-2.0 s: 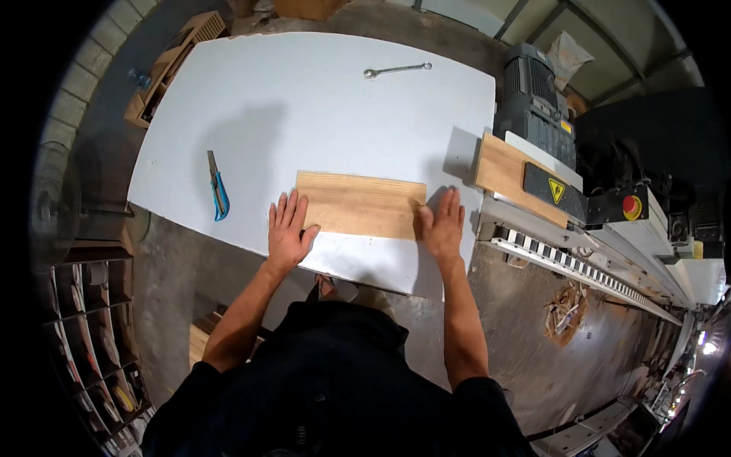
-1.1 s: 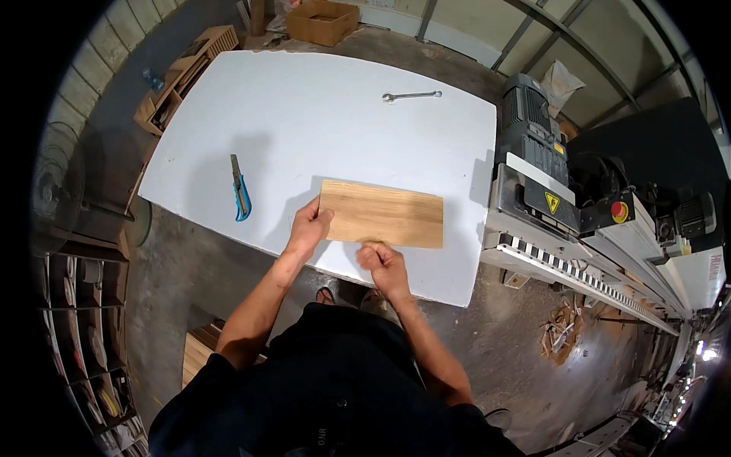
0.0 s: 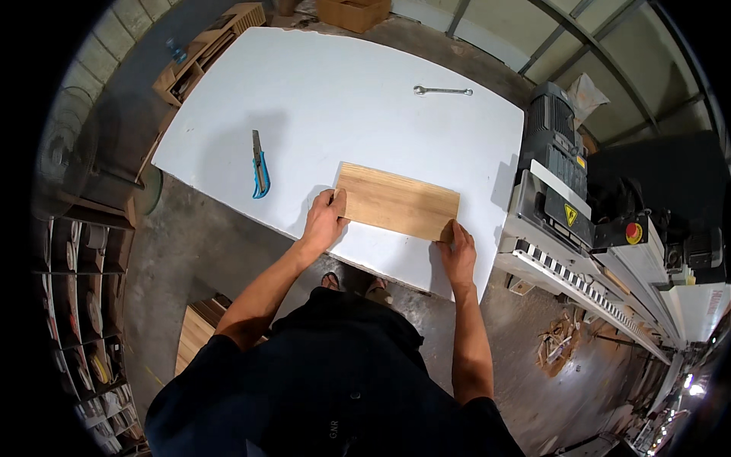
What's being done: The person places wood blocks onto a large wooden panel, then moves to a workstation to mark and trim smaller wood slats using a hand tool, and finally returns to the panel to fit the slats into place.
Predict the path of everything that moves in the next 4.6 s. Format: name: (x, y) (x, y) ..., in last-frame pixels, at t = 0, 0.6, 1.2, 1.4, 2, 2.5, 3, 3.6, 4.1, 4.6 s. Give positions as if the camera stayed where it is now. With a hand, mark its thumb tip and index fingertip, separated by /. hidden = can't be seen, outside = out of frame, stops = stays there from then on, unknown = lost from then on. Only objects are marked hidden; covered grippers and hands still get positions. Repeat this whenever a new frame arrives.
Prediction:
blue utility knife: (260, 168) (260, 168) (260, 168) (260, 168) (259, 155) (494, 210) (512, 221) (502, 220) (486, 228) (410, 137)
wood slat: hidden hidden (595, 240) (595, 240) (551, 192) (575, 191) (580, 192) (568, 194) (558, 195) (550, 192)
left hand: (346, 220)/(345, 190) (341, 218)/(342, 191) (340, 219)/(342, 188) (344, 220)/(338, 186) (260, 171)/(252, 164) (485, 220)/(479, 202) (509, 232)/(491, 217) (502, 233)/(491, 214) (487, 240)/(479, 222) (451, 159)/(450, 134)
right hand: (444, 243)/(455, 220) (441, 244)/(452, 225) (439, 244)/(451, 224) (477, 226)/(491, 220) (519, 220)/(533, 207) (522, 222)/(527, 210) (521, 219)/(527, 210) (522, 218)/(528, 209) (524, 218)/(529, 208) (520, 215)/(523, 206)

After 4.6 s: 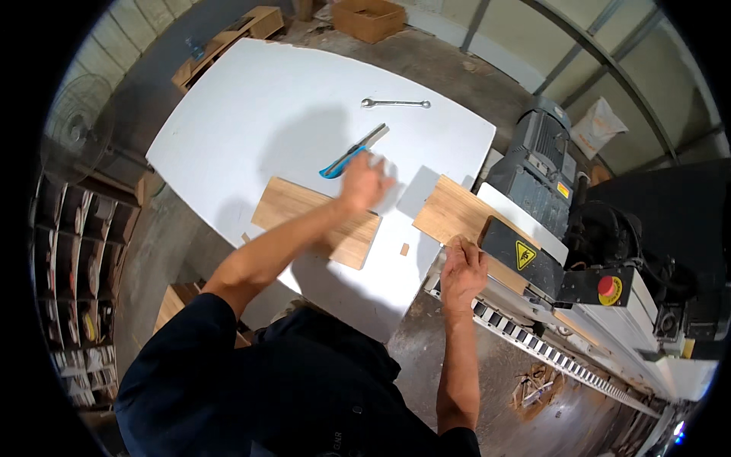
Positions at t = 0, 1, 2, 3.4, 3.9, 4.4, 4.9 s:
wood slat: (471, 225) (319, 217) (315, 219) hidden hidden hidden hidden
wood slat: hidden (505, 268) (476, 231) (314, 221) stops
left hand: (386, 179)/(385, 151) (273, 210)/(275, 185) (317, 243)/(322, 209) (273, 205)/(279, 204) (264, 193)/(266, 185) (311, 165)/(315, 150) (352, 159)/(357, 148)
right hand: (455, 249)/(459, 239) (384, 279)/(416, 270) (451, 224)/(444, 221) (369, 247)/(374, 246) (402, 260)/(409, 255) (479, 298)/(483, 291) (498, 290)/(513, 282)

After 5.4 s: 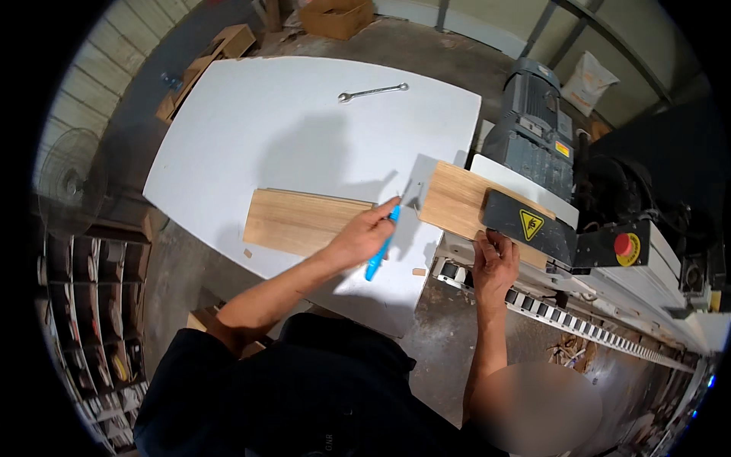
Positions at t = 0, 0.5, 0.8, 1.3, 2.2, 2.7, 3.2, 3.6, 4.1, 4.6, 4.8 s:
blue utility knife: (386, 234) (408, 247) (407, 259) (411, 284) (367, 141) stops
wood slat: (471, 208) (477, 209) (475, 210) (472, 210) (450, 215) (322, 225) (323, 220) (313, 220) hidden hidden hidden
wood slat: hidden hidden hidden hidden hidden hidden (547, 273) (547, 273) (480, 204) (420, 219) (387, 227)
left hand: (390, 225)/(400, 202) (410, 234)/(413, 212) (413, 245)/(415, 229) (417, 263)/(418, 254) (389, 208)/(387, 181) (264, 228)/(268, 207) (265, 237)/(258, 219) (251, 241)/(242, 223) (330, 232)/(337, 217) (365, 201)/(371, 187) (328, 202)/(337, 188)
right hand: (483, 244)/(483, 236) (483, 240)/(486, 237) (483, 240)/(486, 238) (485, 240)/(486, 236) (457, 255)/(480, 243) (372, 276)/(384, 259) (371, 267)/(380, 248) (430, 245)/(448, 239) (451, 198)/(437, 201) (369, 218)/(361, 220) (401, 240)/(397, 238)

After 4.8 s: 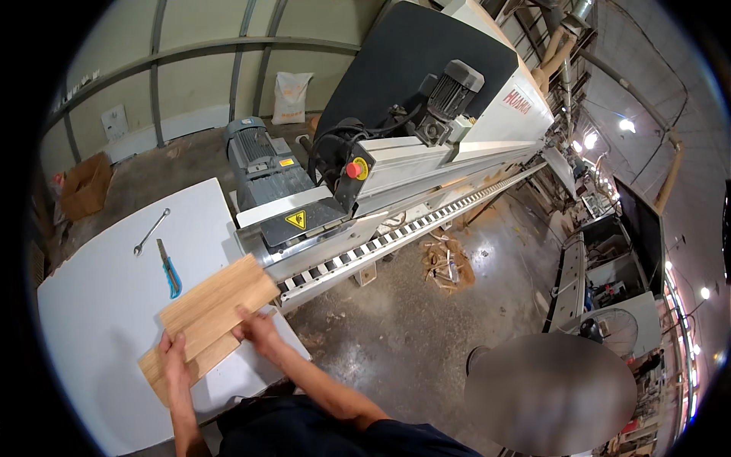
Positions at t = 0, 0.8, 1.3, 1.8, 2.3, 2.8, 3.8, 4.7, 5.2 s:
wood slat: (219, 304) (183, 354) (184, 356) (181, 356) (181, 356) (181, 356) hidden hidden hidden
wood slat: hidden hidden hidden hidden (329, 226) (283, 241) (182, 357) stops
left hand: (180, 335)/(176, 321) (158, 382)/(160, 380) (159, 385)/(158, 382) (154, 372)/(139, 364) (195, 333)/(181, 320) (249, 264)/(239, 265) (163, 395)/(155, 388) (164, 373)/(146, 369) (157, 373)/(159, 373)
right hand: (238, 310)/(236, 313) (221, 330)/(223, 326) (227, 329)/(229, 325) (266, 313)/(262, 312) (285, 282)/(279, 283) (296, 304)/(289, 302) (228, 320)/(230, 318) (220, 314)/(230, 304) (213, 319)/(221, 322)

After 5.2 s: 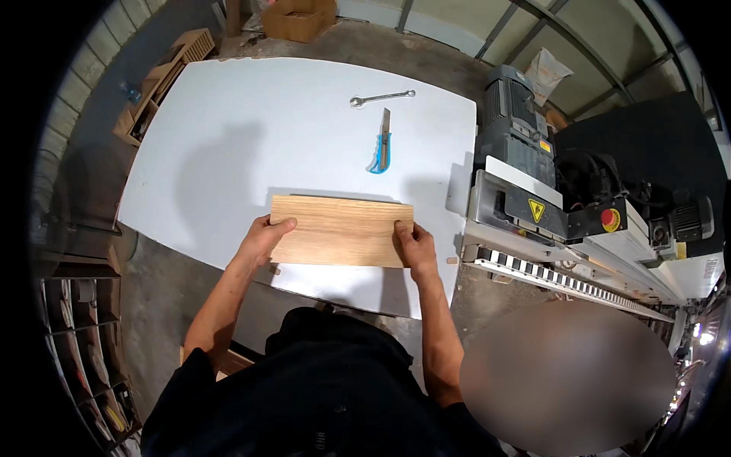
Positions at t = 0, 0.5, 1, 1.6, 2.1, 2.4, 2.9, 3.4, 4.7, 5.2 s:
stack of wood slats: hidden hidden hidden hidden (340, 233) (339, 235) (337, 238) (339, 217) (338, 229) (306, 218)
wood slat: hidden hidden (563, 247) (517, 221) (438, 194) (348, 234) (331, 236) hidden hidden hidden
left hand: (294, 221)/(291, 219) (293, 223)/(292, 215) (445, 230)/(435, 202) (481, 212)/(453, 188) (363, 180)/(355, 167) (275, 240)/(280, 233) (294, 224)/(288, 223) (293, 245)/(278, 201) (282, 256)/(269, 193) (256, 245)/(242, 186)
right hand: (398, 222)/(397, 228) (391, 223)/(395, 224) (433, 269)/(427, 264) (462, 306)/(455, 301) (457, 281)/(449, 277) (428, 247)/(420, 244) (394, 224)/(395, 226) (388, 256)/(421, 212) (391, 267)/(421, 216) (366, 254)/(388, 195)

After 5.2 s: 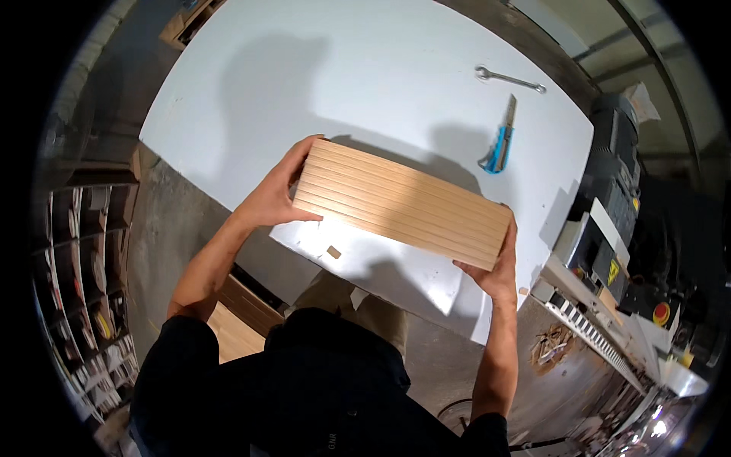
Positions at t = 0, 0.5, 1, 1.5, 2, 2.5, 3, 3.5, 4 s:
stack of wood slats: (400, 202) (400, 206) (202, 250) (134, 279) (124, 286) (122, 324) (140, 365) (175, 399) (218, 407)
left hand: (325, 218)/(322, 133) (321, 237)/(318, 153) (187, 297)/(167, 265) (140, 311)/(143, 306) (134, 309)/(142, 307) (129, 335)/(135, 332) (136, 357)/(143, 353) (164, 383)/(170, 381) (203, 398)/(207, 392)
right hand: (453, 263)/(501, 206) (470, 256)/(496, 206) (232, 203)/(227, 168) (112, 242)/(117, 237) (107, 275)/(112, 274) (112, 326)/(116, 325) (144, 381)/(147, 379) (187, 416)/(191, 414) (233, 419)/(237, 416)

